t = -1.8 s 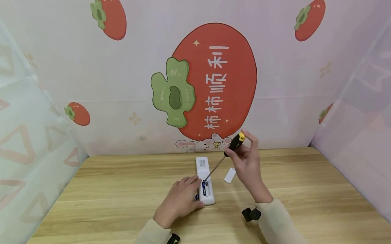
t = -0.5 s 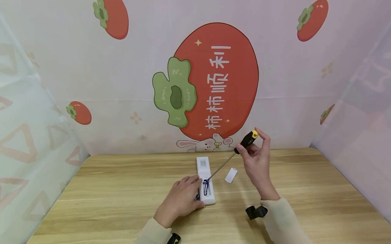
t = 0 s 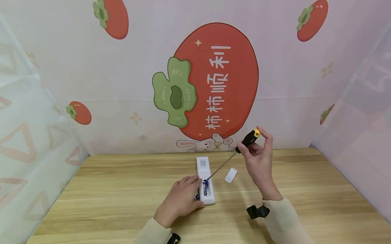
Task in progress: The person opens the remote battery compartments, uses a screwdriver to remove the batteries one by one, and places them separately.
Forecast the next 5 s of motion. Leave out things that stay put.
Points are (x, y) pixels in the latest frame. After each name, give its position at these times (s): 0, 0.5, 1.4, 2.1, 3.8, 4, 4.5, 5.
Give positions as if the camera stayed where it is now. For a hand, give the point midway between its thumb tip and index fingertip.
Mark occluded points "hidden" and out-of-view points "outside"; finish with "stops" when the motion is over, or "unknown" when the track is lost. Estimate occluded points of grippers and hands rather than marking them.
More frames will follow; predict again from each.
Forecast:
black and yellow screwdriver: (236, 151) (237, 151) (235, 151) (228, 157) (223, 161) stops
right hand: (246, 136) (246, 136) (244, 136) (232, 140) (225, 144) stops

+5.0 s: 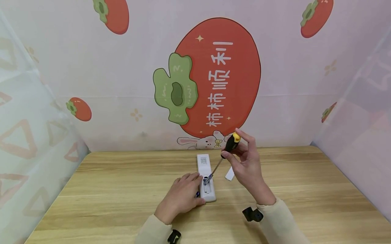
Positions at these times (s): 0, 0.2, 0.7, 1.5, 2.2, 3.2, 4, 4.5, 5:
small blue battery: (209, 179) (209, 179) (210, 179) (207, 176) (206, 176) (206, 174) (206, 171) (209, 170) (228, 176)

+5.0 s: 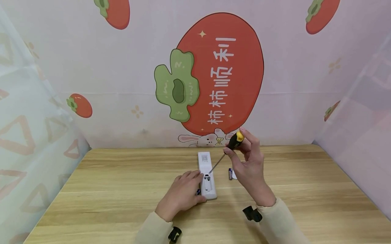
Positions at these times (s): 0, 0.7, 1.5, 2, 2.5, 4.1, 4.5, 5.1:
black and yellow screwdriver: (227, 151) (230, 151) (238, 149) (247, 147) (254, 149) (257, 159) (256, 163) (255, 168)
right hand: (229, 141) (234, 139) (242, 134) (252, 130) (258, 130) (265, 140) (264, 145) (264, 152)

